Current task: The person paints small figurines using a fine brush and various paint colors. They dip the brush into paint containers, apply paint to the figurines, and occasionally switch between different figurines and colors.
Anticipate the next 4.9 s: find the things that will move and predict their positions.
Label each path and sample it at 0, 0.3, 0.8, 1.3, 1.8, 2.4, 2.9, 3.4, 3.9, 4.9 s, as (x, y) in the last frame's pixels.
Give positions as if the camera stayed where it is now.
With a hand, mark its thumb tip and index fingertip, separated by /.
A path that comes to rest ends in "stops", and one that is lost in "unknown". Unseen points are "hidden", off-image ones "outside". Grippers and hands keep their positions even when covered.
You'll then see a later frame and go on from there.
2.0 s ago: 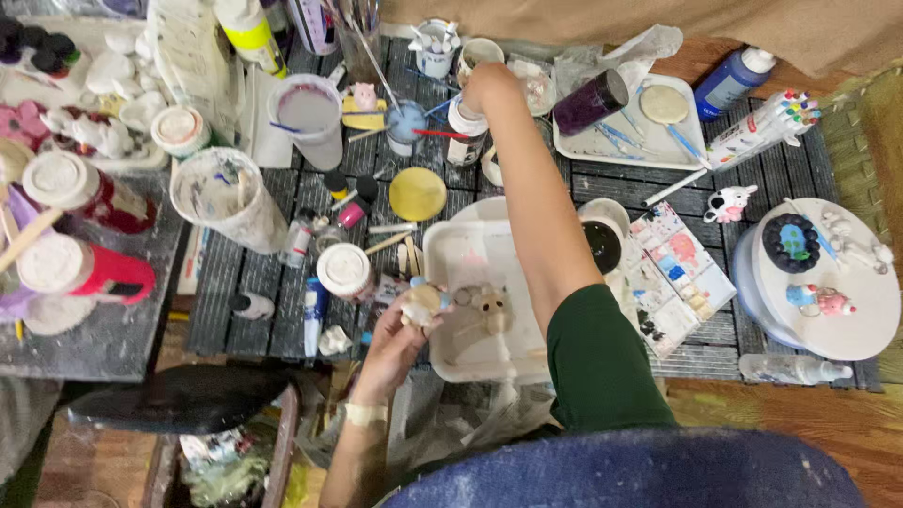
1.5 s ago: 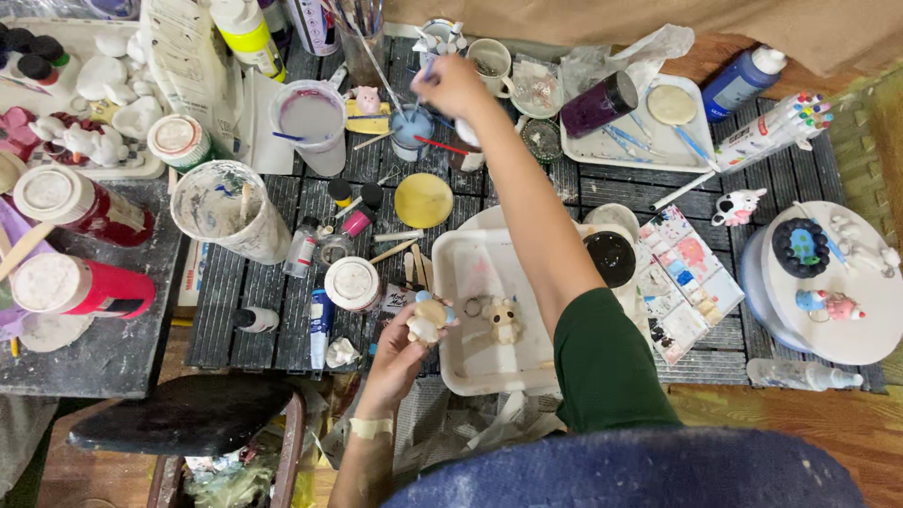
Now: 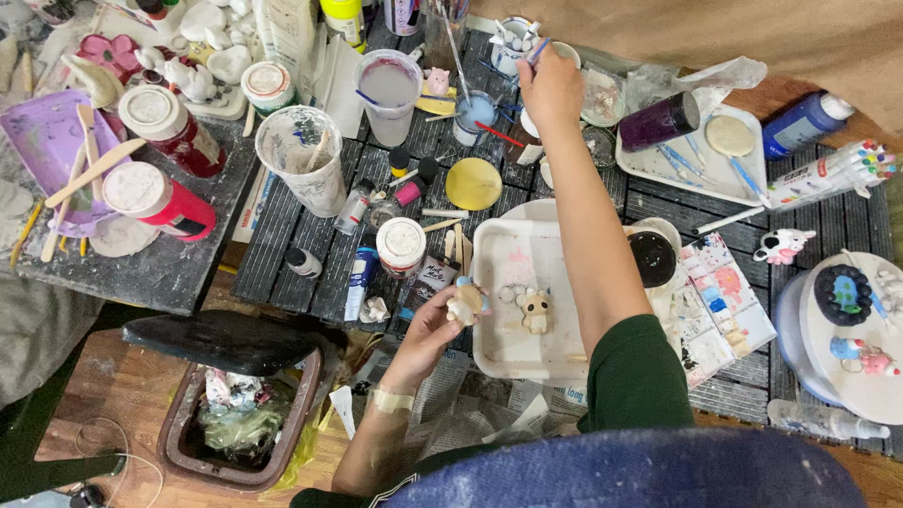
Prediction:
beige figurine with blue ears: (466, 302) (461, 307) (456, 311) (429, 309) (403, 308) (355, 320) (347, 337) (418, 341) (497, 277) (530, 230)
fine blue-handled paintbrush: (535, 55) (530, 58) (525, 60) (503, 76) (488, 159) (470, 213) (476, 269) (446, 314) (545, 244) (592, 220)
green paint bottle with white lid: (272, 93) (272, 93) (272, 93) (272, 93) (272, 93) (272, 93) (272, 93) (272, 93) (272, 93) (274, 45)
left hand: (460, 325)/(470, 289) (455, 332)/(465, 293) (455, 338)/(458, 298) (441, 340)/(427, 290) (412, 329)/(402, 291) (335, 326)/(363, 303) (324, 346)/(352, 316) (400, 341)/(422, 321) (262, 144)/(255, 138) (256, 44)/outside
right hand: (518, 63)/(537, 55) (514, 66)/(535, 62) (512, 62)/(523, 62) (508, 78)/(508, 81) (474, 171)/(486, 157) (455, 241)/(460, 206) (462, 324)/(461, 273) (433, 376)/(454, 343) (505, 305)/(542, 284) (534, 259)/(582, 234)

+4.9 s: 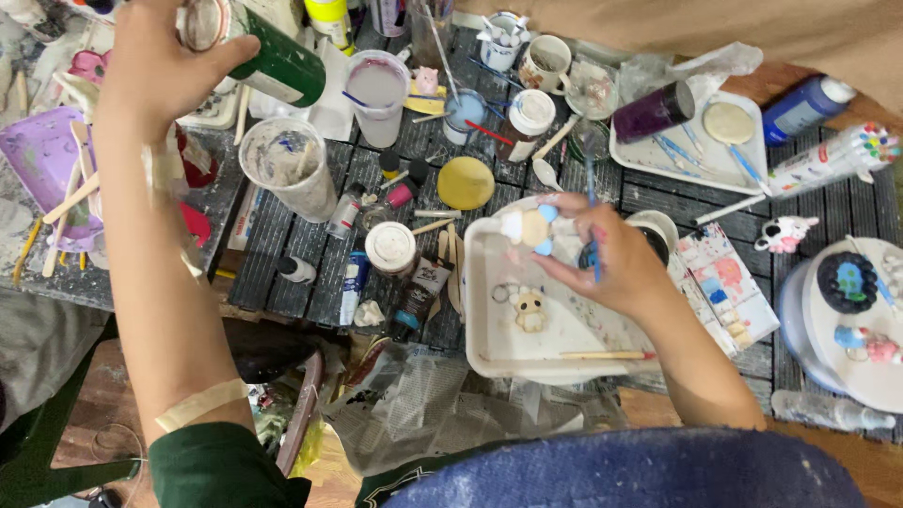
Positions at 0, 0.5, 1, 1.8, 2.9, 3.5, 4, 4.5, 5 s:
beige figurine with blue ears: (529, 229) (694, 219) (734, 234) (747, 265) (574, 355) (558, 333) stops
fine blue-handled paintbrush: (593, 214) (805, 206) (836, 244) (846, 283) (723, 401) (807, 415) (767, 385) stops
green paint bottle with white lid: (257, 54) (571, 97) (586, 157) (616, 171) stops
left hand: (239, 54)/outside (589, 115)/(584, 26) (602, 175)/(599, 120) (632, 188)/(650, 135) (557, 368)/(582, 337) (559, 366)/(563, 309) stops
right hand: (535, 258)/(583, 231) (678, 254)/(768, 249) (714, 263)/(794, 264) (725, 291)/(811, 296) (708, 403)/(702, 372) (814, 415)/(796, 393) (780, 380)/(768, 381) stops

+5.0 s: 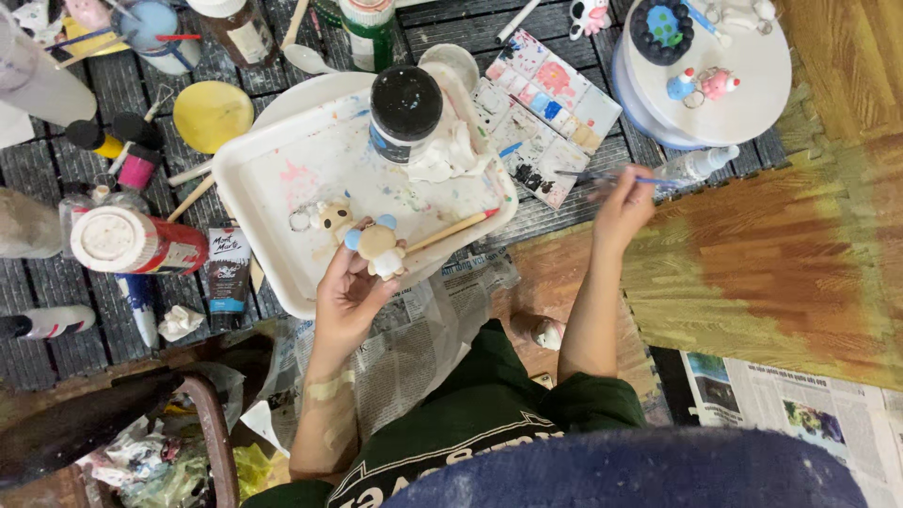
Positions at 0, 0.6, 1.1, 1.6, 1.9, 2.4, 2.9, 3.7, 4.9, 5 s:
fine blue-handled paintbrush: (618, 178) (514, 253) (499, 232) (504, 247) (498, 252) (496, 248) (489, 243) (496, 234) (615, 186) (616, 183)
right hand: (632, 168)/(625, 170) (497, 246)/(488, 240) (479, 235)/(475, 234) (485, 244)/(483, 237) (476, 252)/(473, 242) (478, 245)/(474, 238) (486, 240)/(472, 233) (493, 229)/(481, 224) (602, 175)/(602, 176) (600, 174)/(601, 176)

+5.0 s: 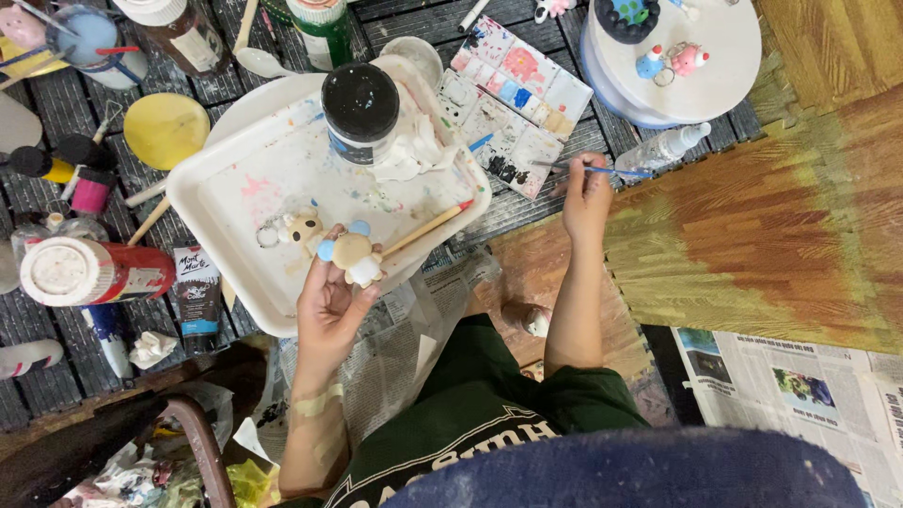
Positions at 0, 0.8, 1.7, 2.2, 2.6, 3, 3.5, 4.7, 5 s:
beige figurine with blue ears: (353, 254) (352, 254) (366, 263) (369, 264) (366, 264) stops
fine blue-handled paintbrush: (593, 168) (590, 164) (488, 268) (486, 267) (490, 272) (484, 269) (475, 281) (475, 265) (479, 256)
left hand: (376, 286)/(339, 227) (373, 285)/(339, 227) (390, 303)/(349, 241) (391, 304)/(353, 243) (389, 302)/(350, 242) stops
right hand: (576, 160)/(577, 161) (575, 155)/(575, 157) (450, 270)/(452, 257) (449, 269)/(450, 256) (451, 270)/(452, 257) (452, 272)/(449, 260) (443, 282)/(440, 271) (442, 269)/(441, 255) (446, 259)/(445, 250)

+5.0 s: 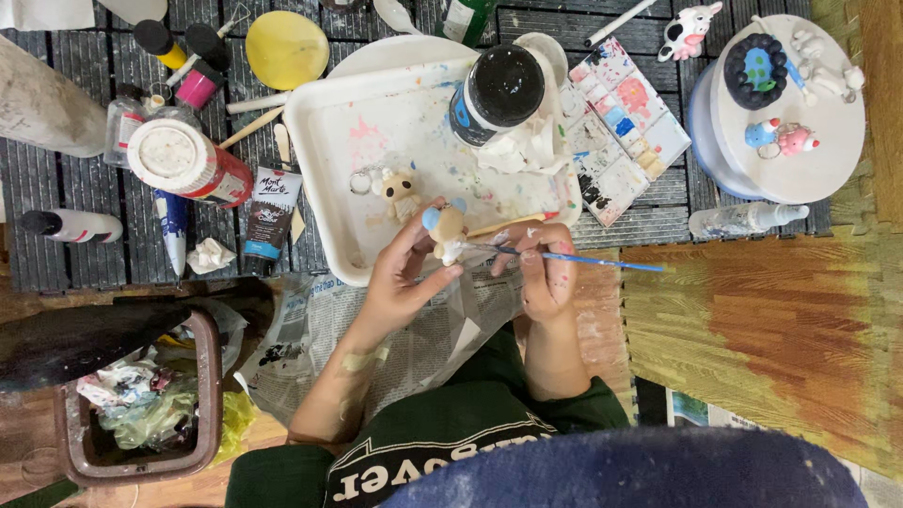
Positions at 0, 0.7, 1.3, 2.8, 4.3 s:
fine blue-handled paintbrush: (562, 257) (563, 265) (570, 265) (572, 241) (575, 257)

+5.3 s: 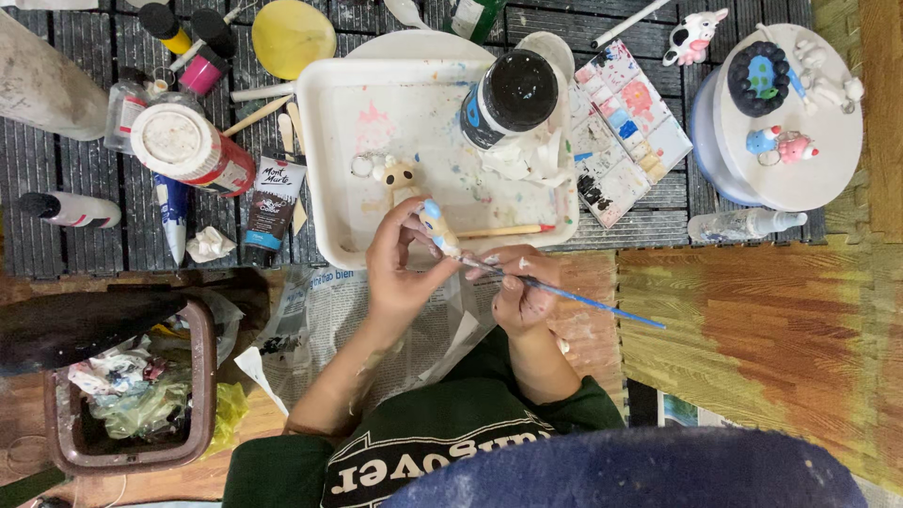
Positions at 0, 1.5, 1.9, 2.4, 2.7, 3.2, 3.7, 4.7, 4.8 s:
fine blue-handled paintbrush: (564, 294) (578, 270) (569, 267) (581, 245) (574, 257) (573, 259) (564, 263) (556, 291) (551, 300)
left hand: (462, 255)/(427, 195) (466, 256)/(430, 196) (467, 256)/(430, 198) (469, 262)/(443, 194) stops
right hand: (507, 282)/(520, 261) (531, 260)/(537, 244) (517, 256)/(522, 246) (555, 238)/(554, 230) (533, 251)/(539, 242) (530, 249)/(537, 240) (514, 256)/(524, 244) (493, 261)/(506, 254) (491, 263)/(503, 259)

